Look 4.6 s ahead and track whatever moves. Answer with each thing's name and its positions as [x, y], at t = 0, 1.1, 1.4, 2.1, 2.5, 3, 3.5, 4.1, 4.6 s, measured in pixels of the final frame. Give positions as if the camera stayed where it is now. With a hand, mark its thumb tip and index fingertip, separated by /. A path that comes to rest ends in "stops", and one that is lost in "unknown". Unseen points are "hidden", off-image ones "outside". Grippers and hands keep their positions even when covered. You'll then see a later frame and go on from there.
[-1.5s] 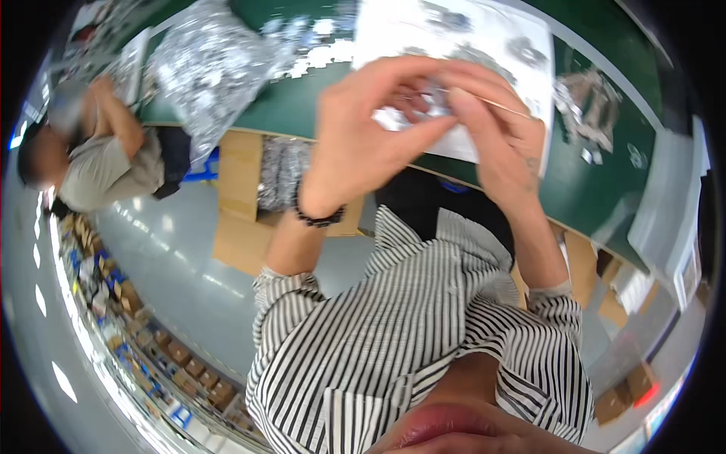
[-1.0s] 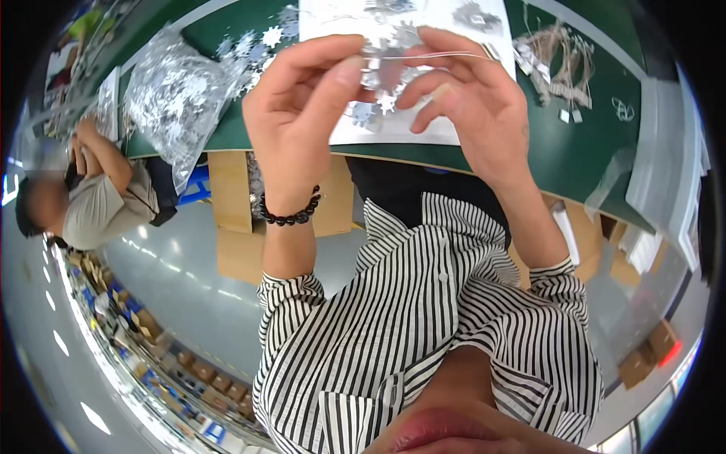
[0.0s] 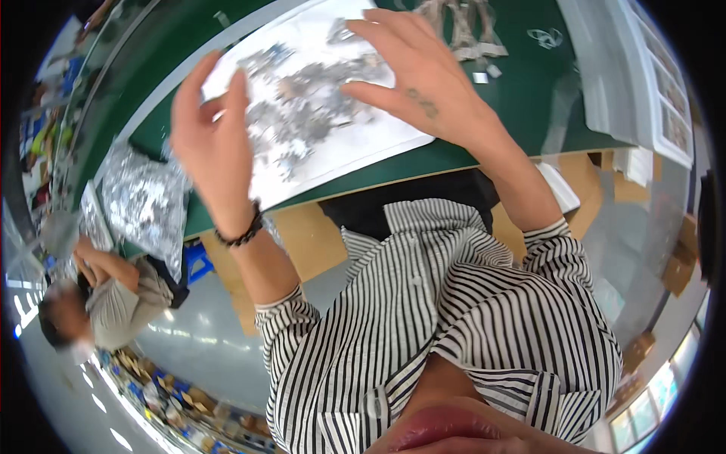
silver gear-shaped metal plate: hidden hidden hidden [208, 144] [161, 176] [239, 110] [225, 116] [254, 121] [252, 123]
small bunch of wires with white connectors: hidden hidden [497, 18] [505, 12] [464, 26] [286, 73] [275, 103] [297, 101] [298, 98]
left hand: [248, 75]/[224, 61] [209, 185]/[205, 179] [205, 178]/[192, 172] [209, 143]/[208, 140] [156, 186]/[156, 174] [217, 126]/[225, 104] [202, 133]/[213, 107] [240, 119]/[245, 108] [247, 124]/[245, 108]
right hand: [373, 64]/[375, 17] [494, 32]/[498, 39] [496, 13]/[496, 18] [503, 1]/outside outside [294, 101]/[289, 100] [282, 119]/[282, 114] [307, 105]/[294, 100] [304, 106]/[301, 97]

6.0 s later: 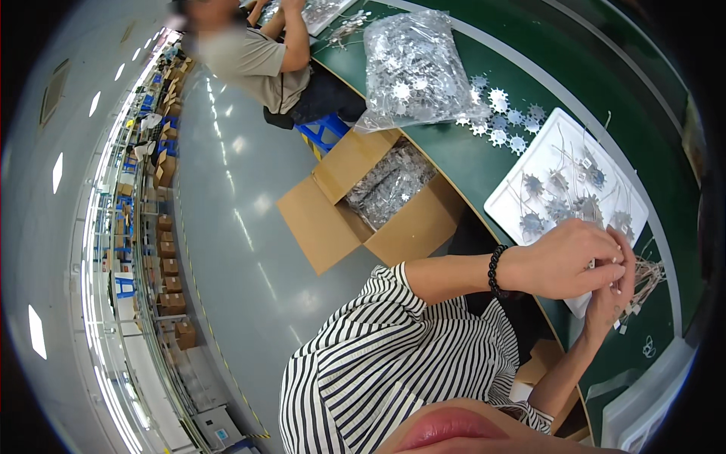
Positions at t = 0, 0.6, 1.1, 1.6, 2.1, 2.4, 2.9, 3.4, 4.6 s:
silver gear-shaped metal plate: hidden hidden [538, 91] [571, 165] [568, 167] [567, 172] [579, 203] hidden hidden
small bunch of wires with white connectors: hidden [626, 241] [625, 239] [592, 239] [582, 243] [580, 244] [588, 244] [597, 244] [611, 246]
left hand: [608, 273]/[613, 267] [542, 106]/[534, 96] [537, 105]/[539, 86] [561, 179]/[571, 146] [553, 179]/[569, 159] [551, 185]/[569, 166] [561, 216]/[576, 200] [581, 195]/[585, 186] [513, 108]/[508, 94]
right hand: [602, 261]/[613, 236] [623, 236]/[626, 228] [620, 234]/[621, 226] [595, 214]/[600, 208] [590, 215]/[595, 212] [589, 219]/[593, 217] [579, 237]/[588, 229] [593, 225]/[604, 206] [613, 246]/[605, 236]

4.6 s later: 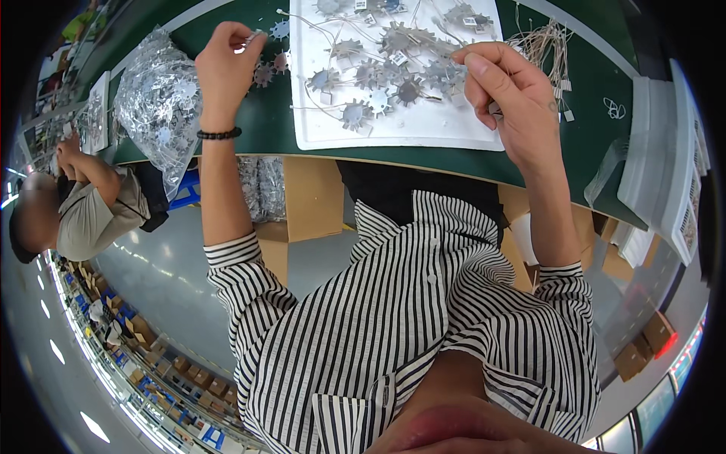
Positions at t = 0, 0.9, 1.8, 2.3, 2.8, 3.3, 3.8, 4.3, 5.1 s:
silver gear-shaped metal plate: [250, 40] [314, 46] [398, 60] hidden hidden hidden hidden hidden hidden
silver gear-shaped metal plate: hidden hidden hidden hidden hidden [265, 29] [321, 50] [335, 68] [360, 27]
small bunch of wires with white connectors: [471, 62] [411, 88] [428, 96] [419, 59] [410, 29] [387, 42] [371, 71] [363, 84] hidden
left hand: [260, 39]/[248, 31] [327, 65]/[299, 35] [381, 85]/[374, 45] [239, 10]/[245, 7] [281, 32]/[268, 24] [274, 32]/[257, 24] [329, 70]/[299, 31] [335, 90]/[326, 48] [240, 35]/[223, 17]
right hand: [473, 60]/[453, 57] [392, 69]/[391, 65] [387, 70]/[387, 41] [421, 22]/[425, 3] [405, 24]/[402, 36] [384, 39]/[385, 47] [365, 81]/[376, 88] [364, 90]/[363, 77] [367, 45]/[362, 17]

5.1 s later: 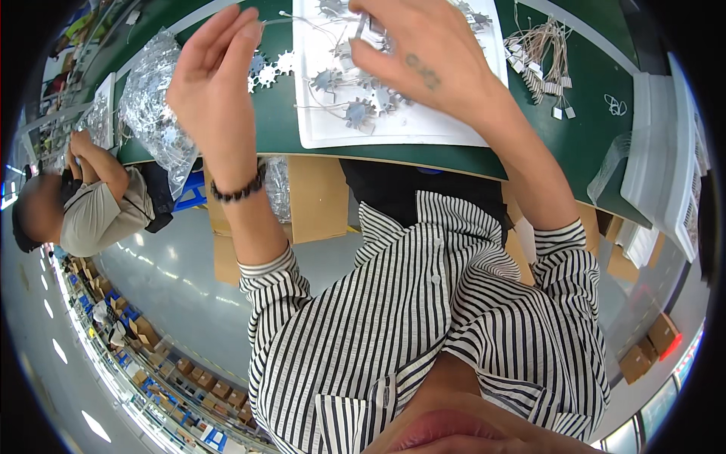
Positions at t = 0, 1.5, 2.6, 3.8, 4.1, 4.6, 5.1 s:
silver gear-shaped metal plate: hidden hidden [347, 57] [360, 76] [368, 81] [389, 86] [325, 37]
silver gear-shaped metal plate: hidden hidden [338, 100] [331, 99] [338, 101] [334, 126] [289, 73]
small bunch of wires with white connectors: hidden [572, 61] [467, 57] [426, 97] [385, 140] [440, 102] [465, 72]
left hand: [251, 31]/[235, 14] [267, 47]/[252, 35] [349, 61]/[354, 25] [361, 103]/[350, 67] [364, 109]/[357, 72] [376, 120]/[380, 80] [323, 70]/[322, 25]
right hand: [372, 43]/[367, 17] [577, 55]/[572, 52] [430, 75]/[426, 61] [426, 99]/[417, 88] [407, 119]/[397, 110] [413, 103]/[404, 91] [477, 53]/[457, 43]

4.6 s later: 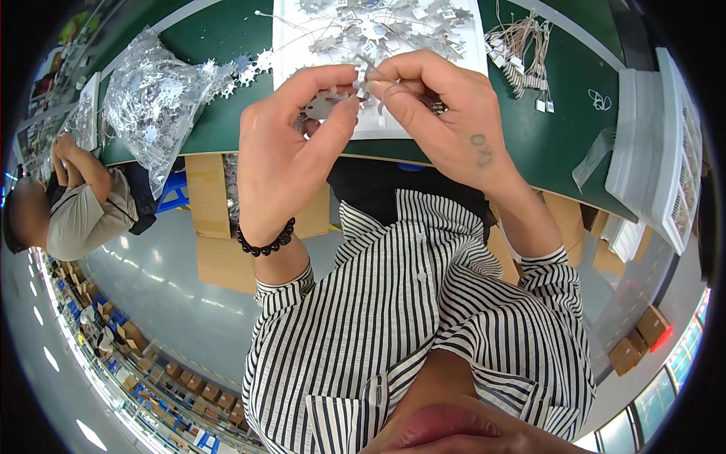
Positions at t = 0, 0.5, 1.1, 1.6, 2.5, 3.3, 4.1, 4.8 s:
silver gear-shaped metal plate: [362, 81] [296, 33] [342, 19] hidden hidden hidden hidden hidden
silver gear-shaped metal plate: hidden hidden hidden hidden [273, 91] [285, 78] [308, 85] hidden
silver gear-shaped metal plate: [306, 123] [259, 70] [281, 53] [218, 34] [251, 124] [259, 114] [272, 123] [210, 104]
small bunch of wires with white connectors: [414, 95] [441, 65] [374, 24] [361, 46] [341, 87] [336, 89] [328, 69] [379, 29]
left hand: [349, 115]/[352, 75] [294, 66]/[294, 20] [323, 50]/outside [261, 36]/outside [296, 93]/[251, 51] [302, 86]/[262, 41] [303, 90]/[281, 31] [251, 53]/[213, 31]
right hand: [386, 97]/[377, 85] [454, 46]/[433, 36] [369, 47]/[366, 32] [304, 7]/outside [350, 107]/[354, 108] [344, 98]/[350, 105] [333, 71]/[329, 74] [434, 10]/[413, 2]

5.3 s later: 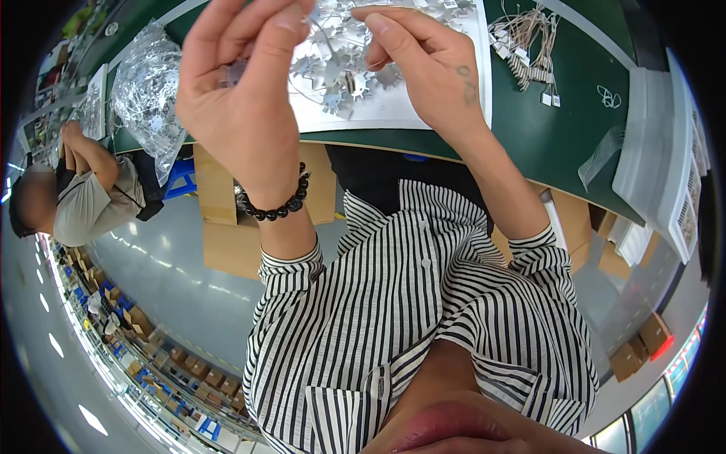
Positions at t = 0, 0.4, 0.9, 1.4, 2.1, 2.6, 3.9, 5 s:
silver gear-shaped metal plate: hidden hidden [394, 50] [334, 50] [313, 53] [330, 63] [242, 67] [292, 70]
silver gear-shaped metal plate: [233, 73] [276, 76] [321, 83] [336, 103] [324, 111] [306, 95] [266, 99] [291, 104]
small bunch of wires with white connectors: [361, 28] [400, 66] [424, 43] [387, 52] [340, 56] [345, 66] [235, 99] [287, 62]
left hand: [285, 10]/outside [253, 37]/[229, 16] [371, 63]/[362, 17] [357, 65]/[356, 41] [329, 71]/[329, 50] [348, 80]/[343, 48] [244, 67]/[242, 47] [267, 69]/[278, 36]
right hand: [372, 35]/[364, 28] [437, 26]/[397, 13] [430, 15]/[382, 8] [413, 5]/[373, 5] [408, 2]/outside [375, 59]/[363, 42] [410, 87]/[382, 63] [399, 86]/[402, 83]

